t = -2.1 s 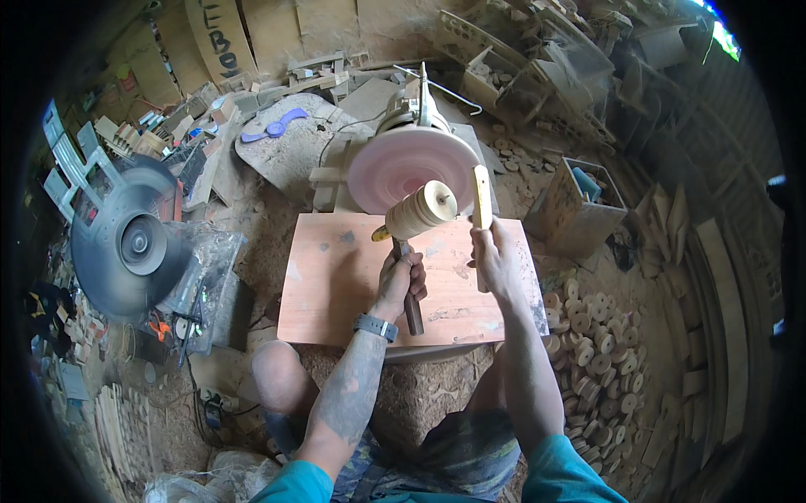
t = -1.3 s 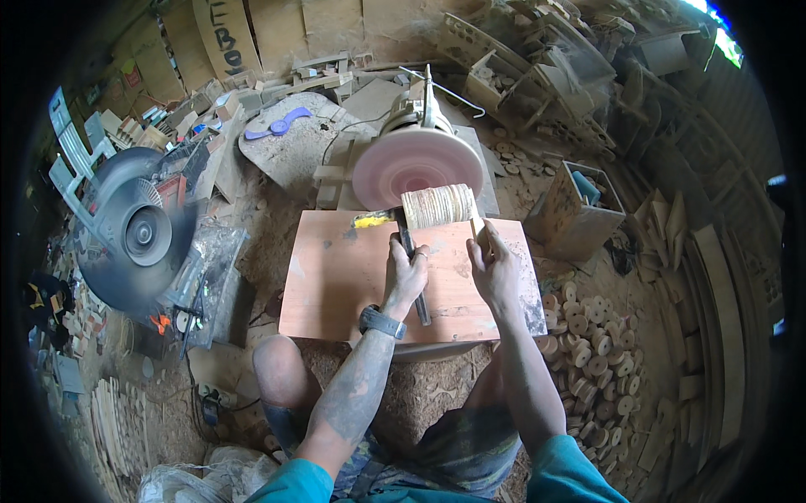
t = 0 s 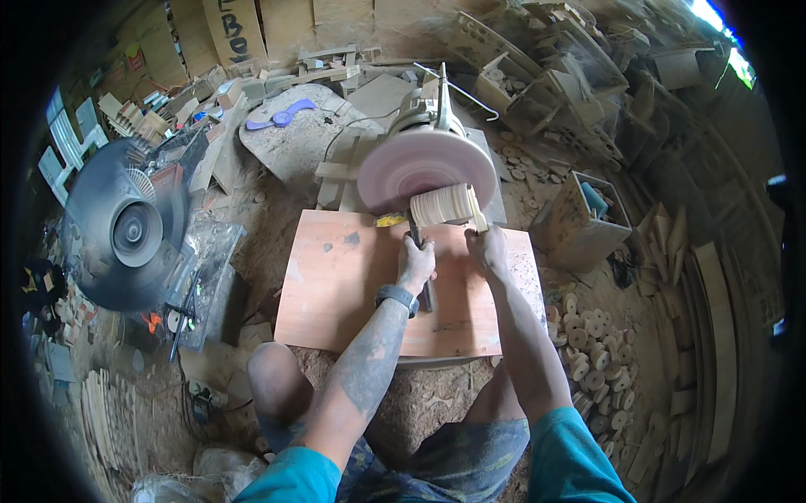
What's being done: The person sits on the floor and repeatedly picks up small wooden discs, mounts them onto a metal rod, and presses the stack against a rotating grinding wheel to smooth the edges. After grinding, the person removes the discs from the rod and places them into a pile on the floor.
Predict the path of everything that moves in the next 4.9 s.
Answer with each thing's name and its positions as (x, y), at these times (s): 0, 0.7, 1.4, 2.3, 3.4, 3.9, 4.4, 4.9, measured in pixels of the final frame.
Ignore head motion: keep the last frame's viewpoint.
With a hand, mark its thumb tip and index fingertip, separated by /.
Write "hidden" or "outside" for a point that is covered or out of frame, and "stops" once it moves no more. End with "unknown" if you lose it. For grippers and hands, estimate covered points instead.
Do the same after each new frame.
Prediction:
metal rod tool with yellow handle and dark side bar: (413, 223) (418, 225) (417, 225) (418, 225) (433, 226) stops
flat pale wooden stick with hole: (480, 221) (484, 223) (484, 221) (484, 221) (499, 227) stops
long stack of wooden discs: (442, 205) (446, 206) (445, 207) (444, 206) (462, 212) stops
left hand: (429, 238)/(420, 237) (434, 237)/(425, 238) (434, 242)/(426, 242) (436, 239)/(428, 239) (448, 241)/(446, 248) (454, 237)/(447, 241) stops
right hand: (472, 232)/(477, 235) (474, 233)/(481, 238) (472, 233)/(480, 238) (474, 232)/(480, 232) (489, 239)/(495, 244) stops

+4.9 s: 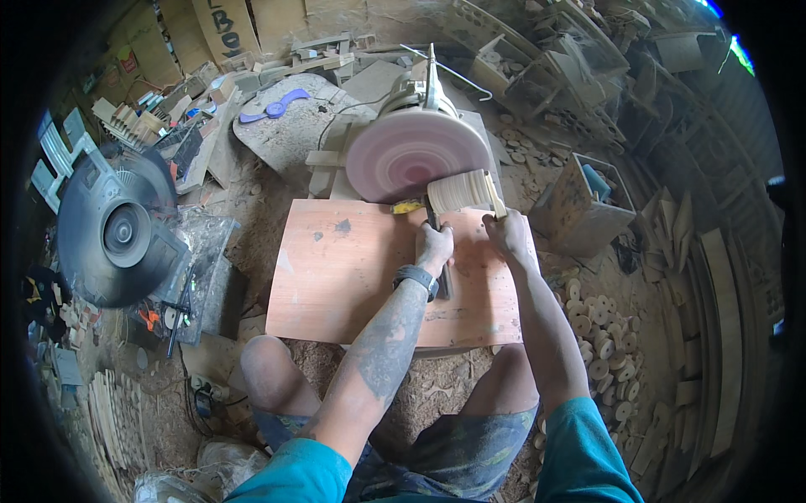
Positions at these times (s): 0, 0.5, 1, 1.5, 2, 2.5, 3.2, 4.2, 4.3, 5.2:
left hand: (449, 222)/(438, 223) (450, 224)/(440, 227) (449, 225)/(443, 230) (448, 225)/(447, 234) stops
right hand: (488, 218)/(494, 223) (488, 216)/(492, 220) (490, 211)/(493, 213) (491, 205)/(491, 203) stops

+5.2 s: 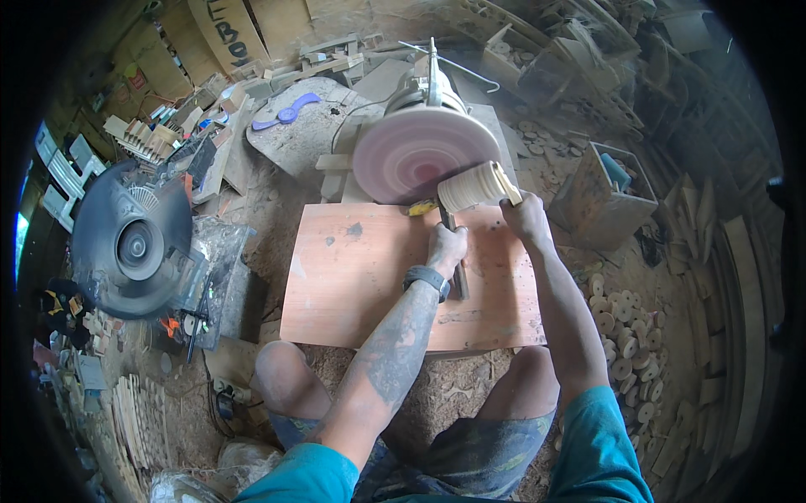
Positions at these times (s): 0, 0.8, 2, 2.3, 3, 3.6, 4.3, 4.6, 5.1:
metal rod tool with yellow handle and dark side bar: (443, 213) (444, 213) (445, 212) (445, 212) (444, 213) (411, 250) (188, 425) (181, 464) outside
flat pale wooden stick with hole: (513, 194) (513, 195) (513, 195) (512, 195) (510, 195) (494, 230) (323, 398) (238, 432) (196, 469)
long stack of wooden discs: (471, 186) (472, 187) (473, 187) (472, 187) (470, 188) (442, 223) (212, 398) (191, 437) (177, 488)
left hand: (462, 227)/(462, 236) (463, 227)/(463, 237) (465, 228)/(464, 238) (465, 228)/(465, 238) (462, 229)/(462, 237) (439, 266)/(433, 279) (213, 446)/(229, 434) (201, 481)/(218, 475) outside
right hand: (508, 200)/(508, 198) (508, 200)/(508, 199) (509, 201)/(509, 199) (508, 201)/(509, 199) (505, 202)/(505, 200) (485, 244)/(491, 247) (297, 390)/(289, 370) (209, 441)/(222, 413) (179, 488)/(181, 449)

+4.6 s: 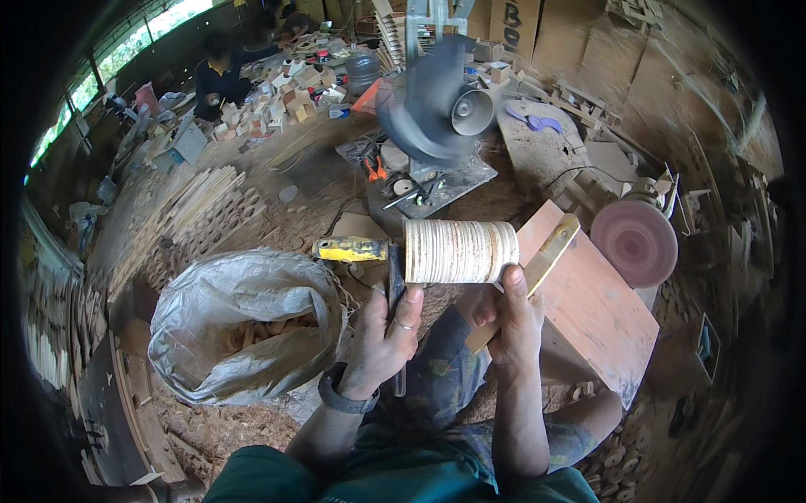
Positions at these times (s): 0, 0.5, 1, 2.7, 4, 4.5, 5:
metal rod tool with yellow handle and dark side bar: (393, 260) (285, 305) (201, 349) (562, 332) (546, 345) stops
flat pale wooden stick with hole: (526, 279) (419, 276) (378, 280) hidden (539, 370) stops
long stack of wooden discs: (460, 251) (334, 275) (232, 311) hidden hidden hidden hidden
left hand: (414, 288)/(417, 299) (308, 320)/(322, 329) (214, 353)/(236, 373) (565, 334)/(553, 348) (545, 352)/(544, 360) (547, 349)/(543, 357) (551, 351)/(547, 356)
right hand: (514, 265)/(492, 261) (379, 275)/(391, 252) (351, 267)/(352, 279) unknown

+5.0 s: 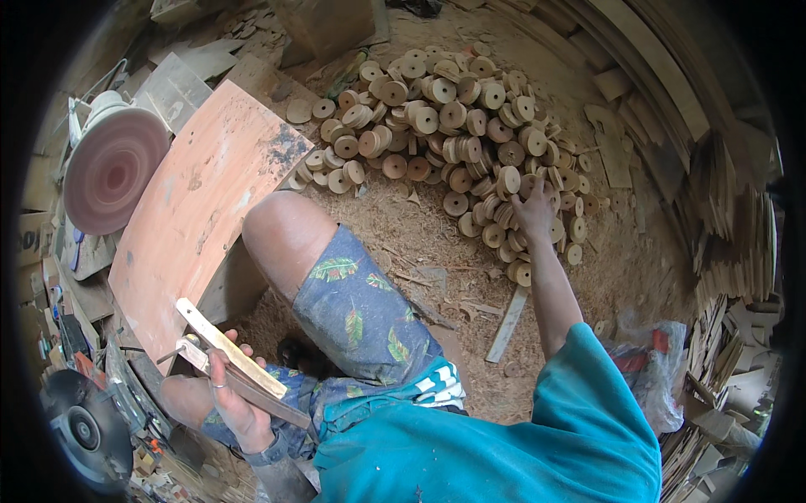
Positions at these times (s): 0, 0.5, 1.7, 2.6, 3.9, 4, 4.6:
metal rod tool with yellow handle and dark side bar: (196, 360) (195, 356) (194, 362) (191, 366) (213, 349) (210, 351) (196, 380)
flat pale wooden stick with hole: (230, 350) (230, 348) (228, 355) (224, 357) (212, 345) (210, 348) (188, 373)
short stack of wooden discs: (530, 186) (536, 177) (535, 182) (537, 177) (313, 252) (268, 300) (187, 363)
left hand: (206, 356)/(222, 336) (204, 353)/(221, 332) (204, 358)/(221, 337) (201, 361)/(219, 340) (239, 355)/(240, 351) (237, 358)/(238, 355) (214, 382)/(215, 379)
right hand: (517, 199)/(535, 179) (543, 177)/(542, 175) (521, 177)/(539, 171) (544, 167)/(543, 168) (366, 251)/(367, 194) (322, 301)/(311, 232) (240, 370)/(216, 312)

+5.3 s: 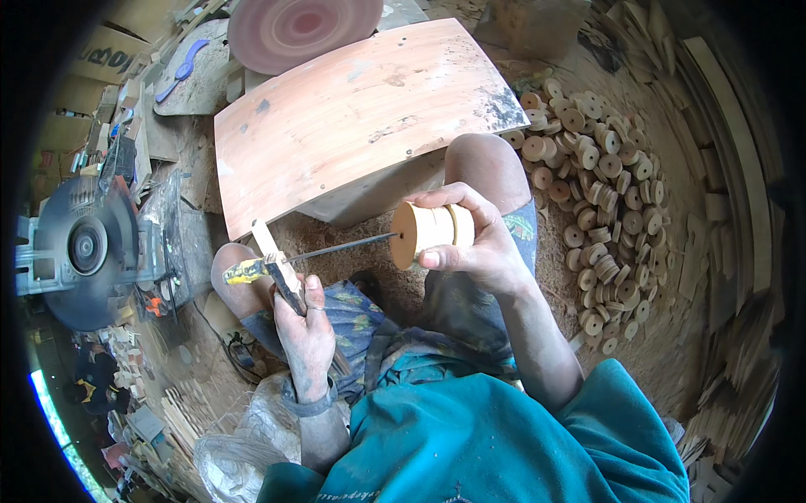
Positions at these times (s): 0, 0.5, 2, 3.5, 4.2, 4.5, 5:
metal rod tool with yellow handle and dark side bar: (278, 270) (284, 281) (276, 297) (316, 291) (299, 258) (306, 261) (354, 258)
flat pale wooden stick with hole: (276, 258) (284, 270) (297, 281) (336, 300) (302, 262) (346, 286) (381, 225)
short stack of wooden discs: (431, 234) (381, 248) (245, 252) (304, 250) (331, 242) (320, 237) (322, 209)
short stack of wooden discs: hidden hidden hidden (563, 153) (372, 231) (363, 214) (348, 189)
left hand: (312, 279)/(302, 278) (317, 286)/(310, 286) (271, 272)/(295, 268) (324, 274)/(321, 265) (328, 274)/(317, 267) (338, 266)/(343, 260) (346, 239)/(356, 222)
right hand: (420, 263)/(419, 209) (366, 302)/(359, 205) (529, 189)/(538, 170) (548, 159)/(557, 142) (366, 275)/(353, 212) (332, 266)/(367, 130) (383, 230)/(373, 211)

